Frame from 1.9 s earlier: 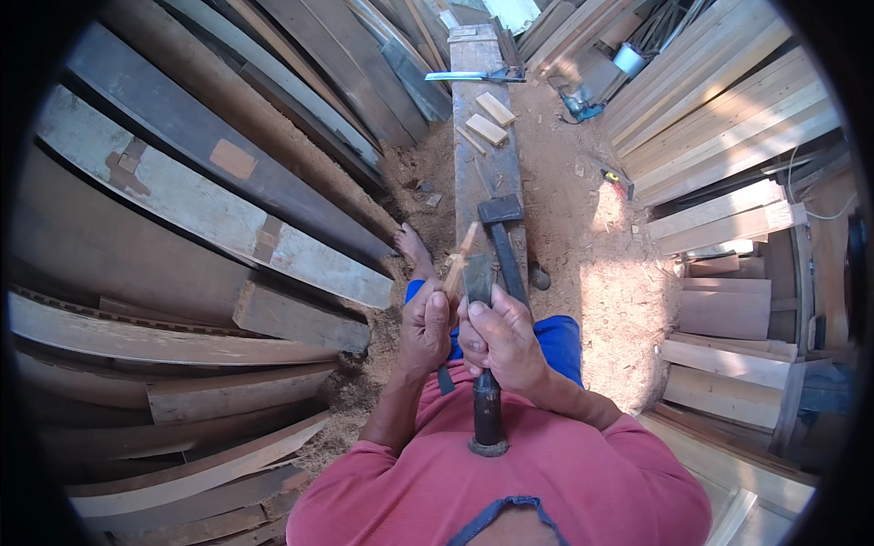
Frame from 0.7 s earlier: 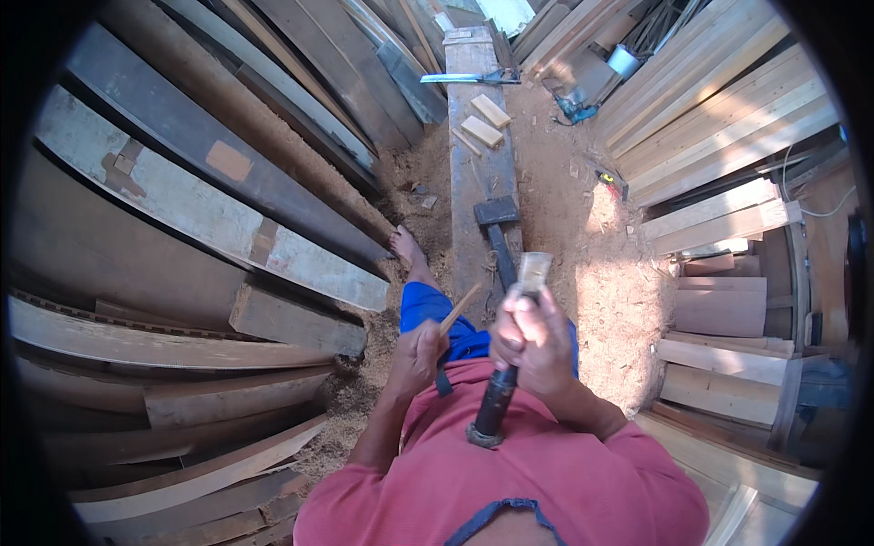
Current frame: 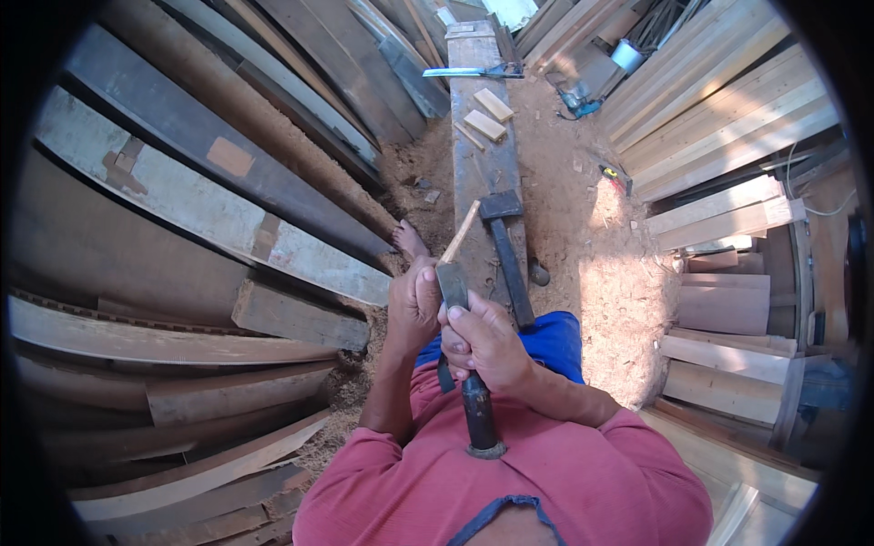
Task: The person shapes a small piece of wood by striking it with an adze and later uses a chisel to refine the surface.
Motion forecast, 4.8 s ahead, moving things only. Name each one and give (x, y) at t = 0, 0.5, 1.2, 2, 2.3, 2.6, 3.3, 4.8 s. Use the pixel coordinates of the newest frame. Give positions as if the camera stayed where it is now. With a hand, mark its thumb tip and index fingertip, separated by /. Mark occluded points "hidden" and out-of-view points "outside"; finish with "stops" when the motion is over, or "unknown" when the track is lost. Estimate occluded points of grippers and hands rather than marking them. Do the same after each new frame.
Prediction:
wide chisel with dark handle: (468, 360) (498, 341) (489, 349) (486, 314) (466, 359) (473, 360) (473, 358) (529, 314)
thin wooden stick: (455, 243) (442, 279) (461, 297) (456, 242) (456, 238) (455, 238) (461, 244) (451, 291)
left hand: (427, 265)/(442, 273) (418, 295)/(439, 318) (439, 293)/(454, 312) (437, 252)/(459, 267) (430, 253)/(450, 265) (434, 270)/(452, 275) (438, 273)/(450, 274) (423, 298)/(452, 327)
right hand: (452, 309)/(444, 317) (500, 291)/(489, 295) (485, 309)/(474, 317) (490, 254)/(476, 251) (451, 303)/(442, 311) (459, 308)/(449, 317) (457, 304)/(448, 314) (527, 272)/(517, 270)

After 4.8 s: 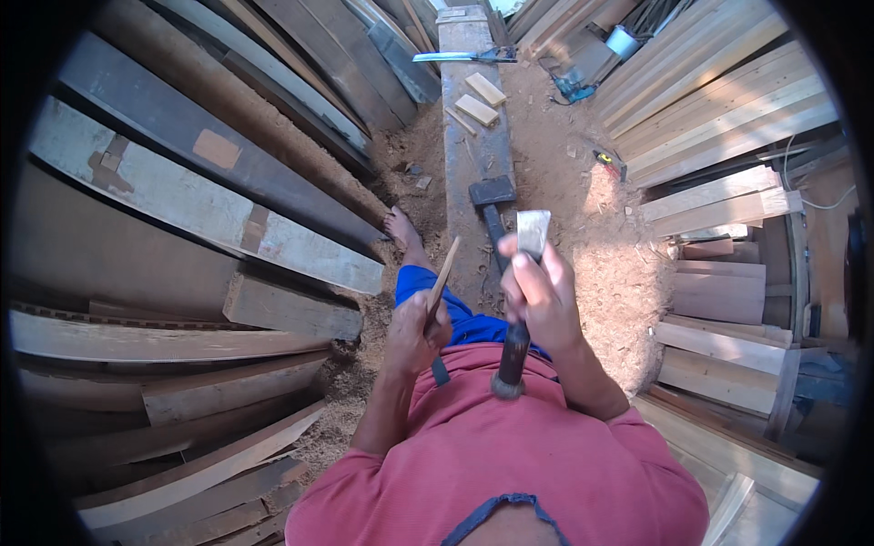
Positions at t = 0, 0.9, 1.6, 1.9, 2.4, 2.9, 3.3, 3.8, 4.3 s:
wide chisel with dark handle: (520, 306) (461, 354) (525, 316) (524, 286) (491, 315) (482, 352) (493, 323) (480, 358) (516, 291)
thin wooden stick: (440, 283) (447, 227) (462, 288) (474, 277) (458, 255) (463, 257) (433, 273) (451, 274) (442, 280)
left hand: (410, 290)/(441, 319) (424, 247)/(439, 266) (447, 307)/(453, 322) (469, 290)/(468, 293) (448, 254)/(463, 272) (449, 279)/(463, 284) (423, 286)/(436, 301) (434, 299)/(449, 302) (417, 277)/(443, 297)
right hand: (517, 263)/(507, 260) (442, 296)/(432, 305) (532, 261)/(519, 269) (504, 244)/(505, 245) (500, 250)/(487, 248) (475, 287)/(461, 296) (497, 256)/(483, 263) (471, 295)/(456, 308) (499, 240)/(487, 233)

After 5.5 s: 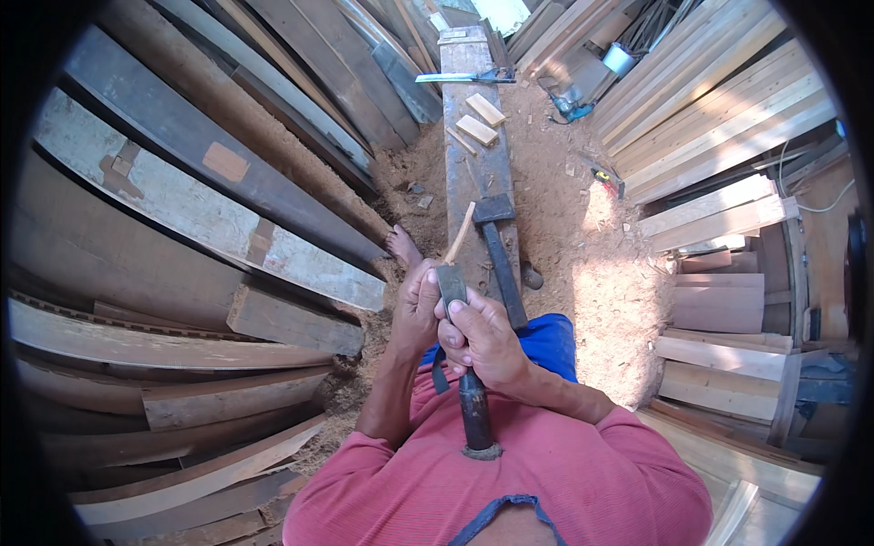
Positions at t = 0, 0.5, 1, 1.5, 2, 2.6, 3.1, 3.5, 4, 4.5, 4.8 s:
wide chisel with dark handle: (466, 362) (456, 355) (491, 341) (470, 358) (503, 305) (471, 343) (475, 359) (510, 353) (506, 298) (468, 352) (463, 358)
thin wooden stick: (456, 244) (444, 243) (429, 293) (456, 256) (457, 294) (453, 241) (464, 254) (438, 316) (471, 290) (450, 245) (456, 255)
left hand: (434, 269)/(449, 286) (416, 265)/(434, 276) (410, 304)/(433, 322) (429, 284)/(448, 300) (434, 292)/(459, 321) (436, 250)/(453, 267) (440, 283)/(459, 285) (428, 328)/(442, 340) (448, 294)/(472, 308) (438, 256)/(457, 269) (432, 268)/(449, 282)
right hand: (454, 302)/(440, 312) (441, 291)/(430, 298) (494, 279)/(482, 286) (458, 300)/(448, 311) (488, 259)/(477, 252) (465, 280)/(451, 280) (468, 303)/(455, 309) (524, 301)/(509, 302) (492, 255)/(483, 259) (463, 288)/(449, 293) (455, 303)/(446, 315)

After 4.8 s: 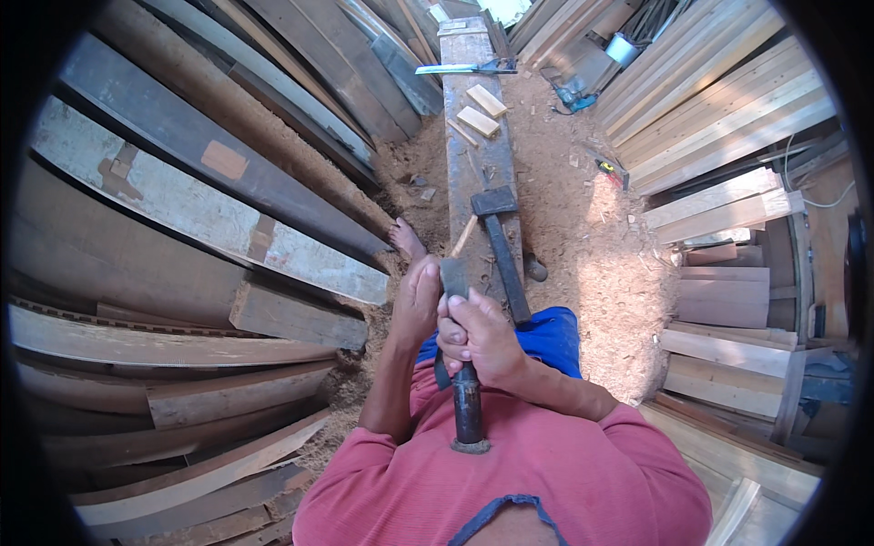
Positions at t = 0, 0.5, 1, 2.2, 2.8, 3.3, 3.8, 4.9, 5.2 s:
wide chisel with dark handle: (463, 355) (475, 342) (499, 350) (465, 354) (485, 343) (533, 341) (517, 290) (500, 351) (482, 343)
thin wooden stick: (456, 250) (440, 271) (449, 318) (461, 251) (450, 273) (445, 321) (474, 288) (468, 306) (451, 240)
left hand: (432, 263)/(450, 277) (424, 284)/(444, 301) (428, 327)/(435, 343) (435, 262)/(456, 266) (432, 286)/(448, 302) (429, 328)/(441, 343) (455, 291)/(476, 313) (445, 299)/(458, 310) (428, 256)/(449, 277)
right hand: (454, 299)/(445, 311) (473, 280)/(461, 290) (511, 292)/(501, 307) (457, 291)/(443, 297) (489, 277)/(476, 286) (545, 278)/(530, 286) (495, 248)/(490, 251) (491, 300)/(476, 309) (476, 275)/(463, 283)

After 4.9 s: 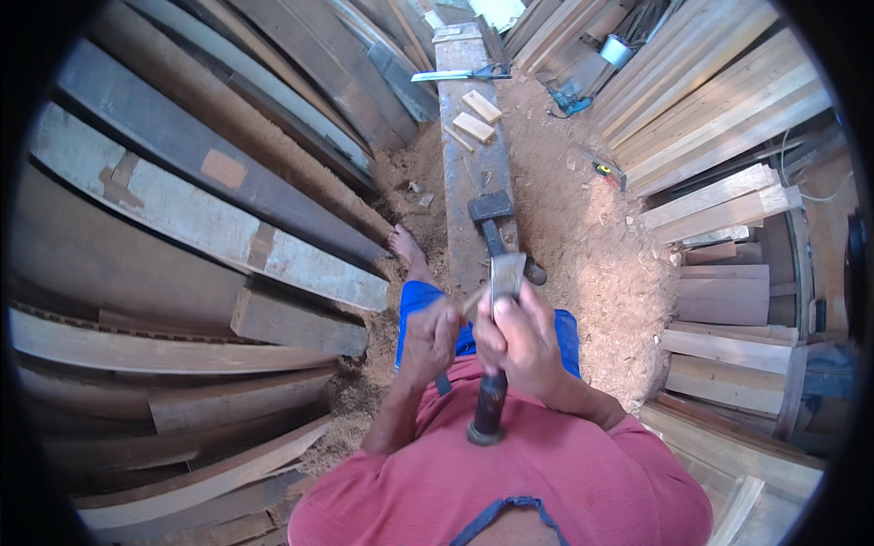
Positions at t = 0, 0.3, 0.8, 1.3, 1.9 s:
wide chisel with dark handle: (496, 351) (478, 344) (491, 349) (463, 362) (468, 339)
thin wooden stick: (464, 308) (446, 243) (433, 308) (445, 251) (433, 243)
left hand: (441, 302)/(455, 312) (424, 260)/(445, 280) (429, 317)/(439, 330) (419, 263)/(437, 288) (414, 249)/(438, 270)
right hand: (486, 301)/(471, 311) (471, 277)/(458, 285) (489, 307)/(476, 312) (443, 307)/(435, 318) (459, 278)/(449, 286)

